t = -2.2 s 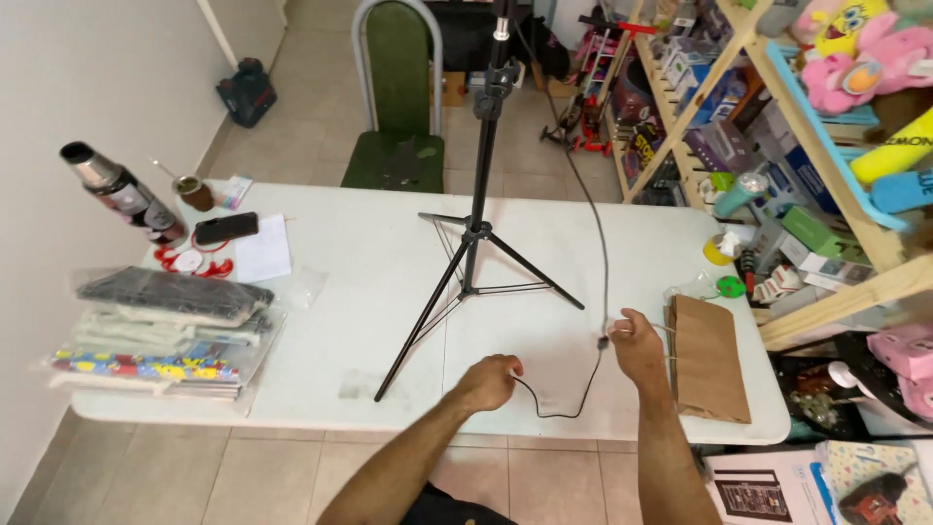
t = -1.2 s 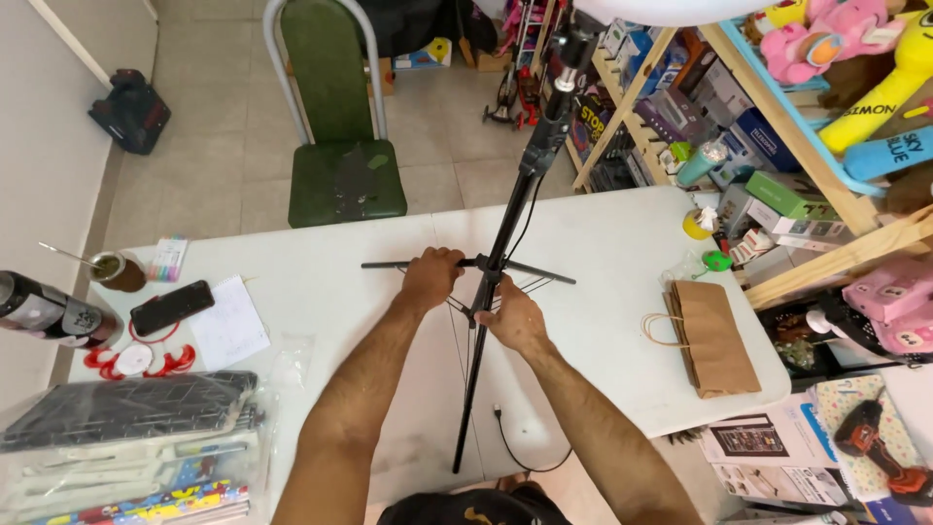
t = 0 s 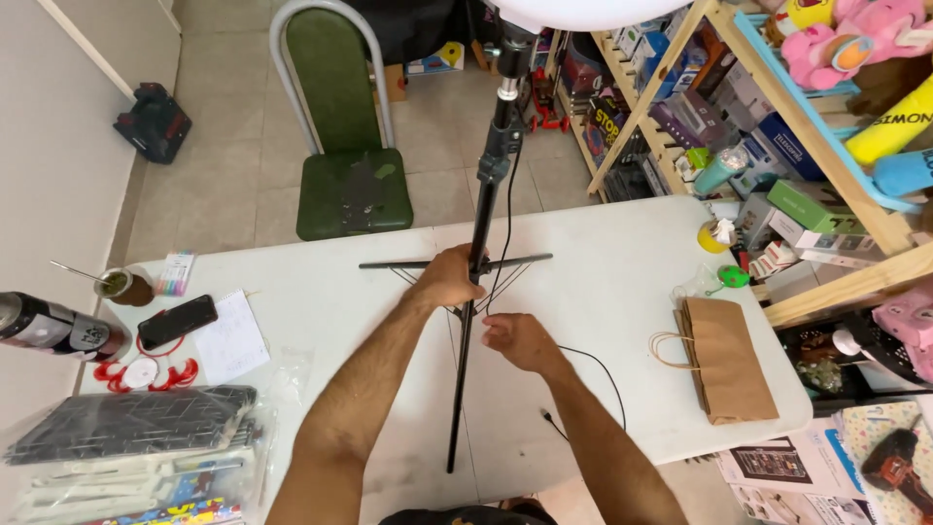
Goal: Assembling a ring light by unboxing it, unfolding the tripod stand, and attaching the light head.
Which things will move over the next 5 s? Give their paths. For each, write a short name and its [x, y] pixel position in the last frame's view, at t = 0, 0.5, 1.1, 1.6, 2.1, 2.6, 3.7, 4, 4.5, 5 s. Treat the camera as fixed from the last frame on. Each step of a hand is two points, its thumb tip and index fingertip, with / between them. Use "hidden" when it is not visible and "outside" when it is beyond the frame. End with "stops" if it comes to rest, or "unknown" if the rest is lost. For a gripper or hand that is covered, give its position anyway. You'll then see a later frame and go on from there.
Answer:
ring light on black tripod stand with attached cable: [488, 197] [474, 217] [492, 204] [496, 199] [501, 208] [504, 219] stops
left hand: [481, 295]/[482, 261] [478, 319]/[465, 271] [486, 306]/[463, 275] [483, 306]/[463, 277] stops
right hand: [488, 335]/[486, 321] [476, 278]/[476, 284] [478, 276]/[477, 279] [479, 279]/[475, 274] [474, 275]/[477, 274] [462, 281]/[465, 282] [471, 290]/[471, 283] [472, 287]/[472, 281] [477, 288]/[480, 285] [468, 287]/[470, 285]

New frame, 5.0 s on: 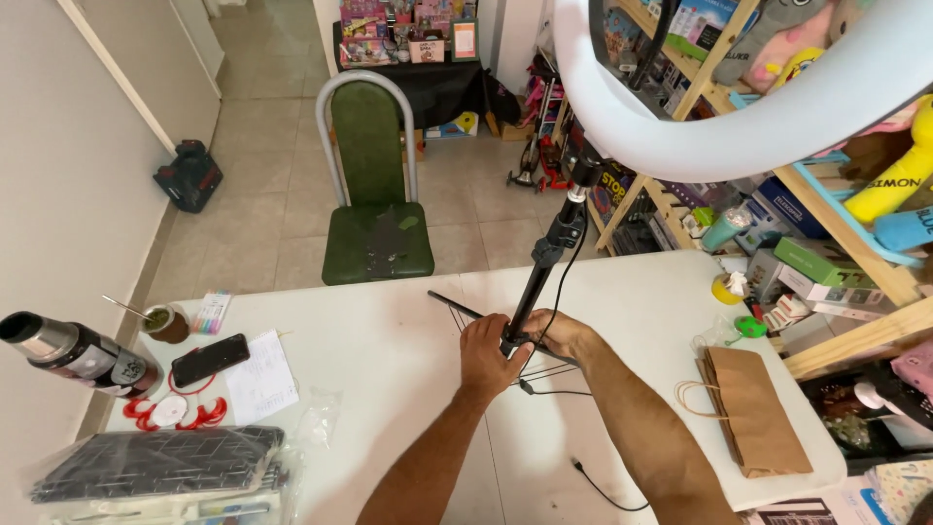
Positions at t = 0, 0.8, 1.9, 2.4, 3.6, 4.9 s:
right hand: [509, 326]/[509, 325] [527, 331]/[522, 320] [520, 325]/[521, 331] [512, 320]/[511, 322] [518, 327]/[514, 322] [564, 279]/[568, 269]

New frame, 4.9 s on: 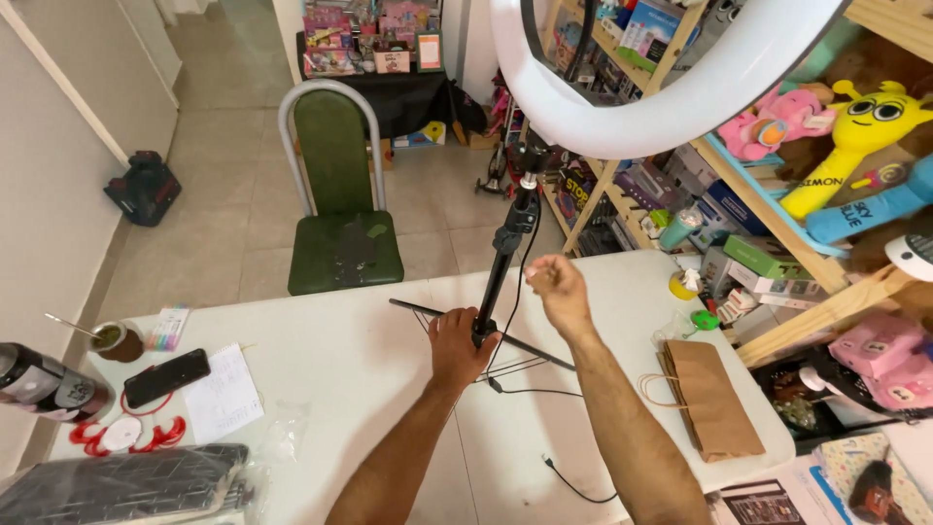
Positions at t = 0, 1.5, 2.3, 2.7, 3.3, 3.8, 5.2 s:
ring light on black tripod stand with attached cable: [504, 251] [481, 245] [477, 253] [476, 246] [475, 246] [483, 238] [484, 211]
left hand: [499, 336]/[477, 315] [482, 315]/[465, 315] [470, 238]/[489, 271] [460, 236]/[485, 272] [457, 250]/[489, 272] [467, 234]/[490, 264] [480, 200]/[499, 201]
right hand: [526, 278]/[530, 269] [511, 242]/[505, 225] [518, 246]/[500, 264] [472, 222]/[469, 197] [504, 16]/[510, 43] outside [504, 218]/[507, 232]

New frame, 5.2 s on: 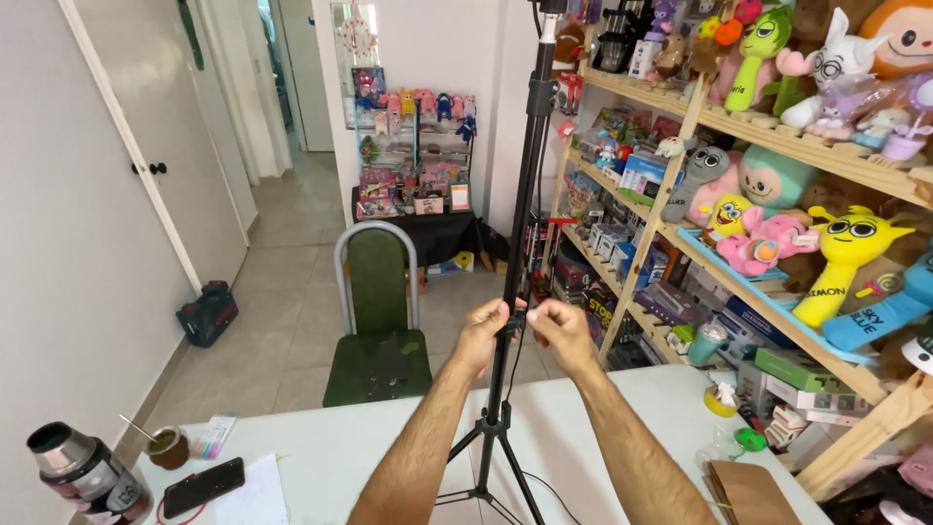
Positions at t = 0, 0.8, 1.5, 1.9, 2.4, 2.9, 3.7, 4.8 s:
ring light on black tripod stand with attached cable: [510, 309] [511, 314] [509, 313] [509, 312] [507, 316] [508, 313] [506, 329] [513, 324]
left hand: [507, 300]/[523, 303] [509, 302]/[523, 301] [508, 303]/[524, 299] [506, 304]/[521, 300] [507, 303]/[522, 300] [508, 304]/[522, 301] [503, 393]/[502, 386] [556, 476]/[563, 496]
right hand: [527, 313]/[530, 325] [523, 321]/[518, 320] [517, 333]/[517, 313] [514, 331]/[520, 320] [511, 320]/[519, 328] [517, 318]/[525, 333] [595, 443]/[594, 444] outside

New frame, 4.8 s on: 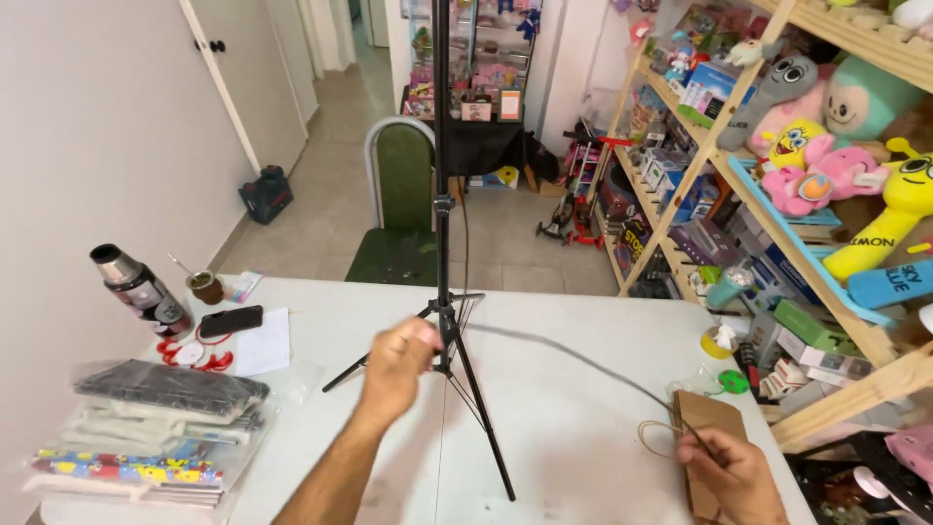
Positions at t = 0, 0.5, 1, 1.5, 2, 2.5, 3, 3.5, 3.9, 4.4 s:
ring light on black tripod stand with attached cable: [443, 207] [443, 207] [443, 207] [443, 207] [443, 207] [450, 198] [472, 204] [521, 285] outside outside
left hand: [429, 328]/[439, 349] [550, 376]/[550, 384] [473, 299]/[481, 295] [418, 206]/[427, 199] [424, 244]/[410, 200] [459, 211]/[467, 200] [484, 215]/[483, 196] [532, 295]/[527, 260] outside/[678, 493] outside
right hand: [681, 445]/[678, 444] [559, 386]/[559, 385] [520, 302]/[516, 302] [481, 204]/[476, 200] [516, 256]/[557, 226] [561, 429]/[571, 420] [630, 461]/[633, 444] outside outside outside

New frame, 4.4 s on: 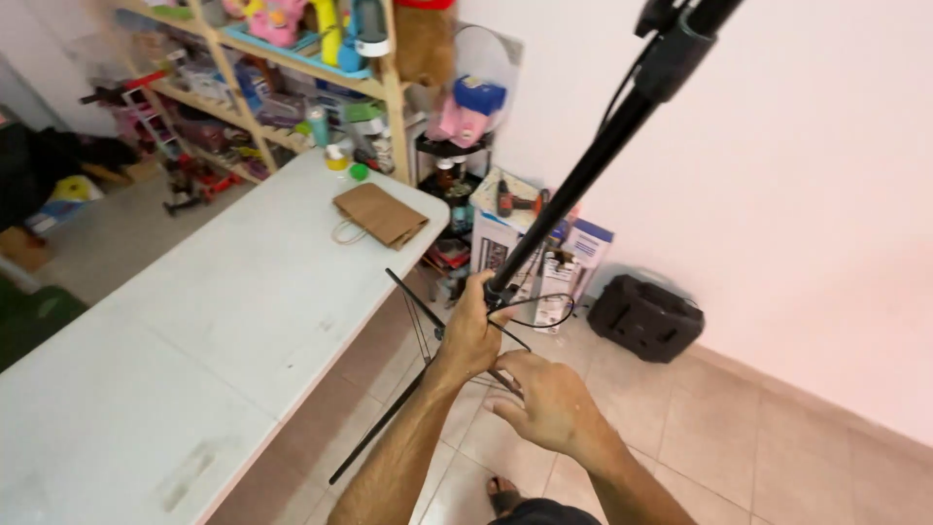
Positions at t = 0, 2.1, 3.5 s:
ring light on black tripod stand with attached cable: [497, 289] outside [852, 340]
left hand: [512, 309]/[496, 278] [633, 496]/[613, 500] [577, 419]/[574, 417]
right hand: [490, 410]/[500, 378] [900, 345]/[894, 356] [666, 327]/[664, 334]

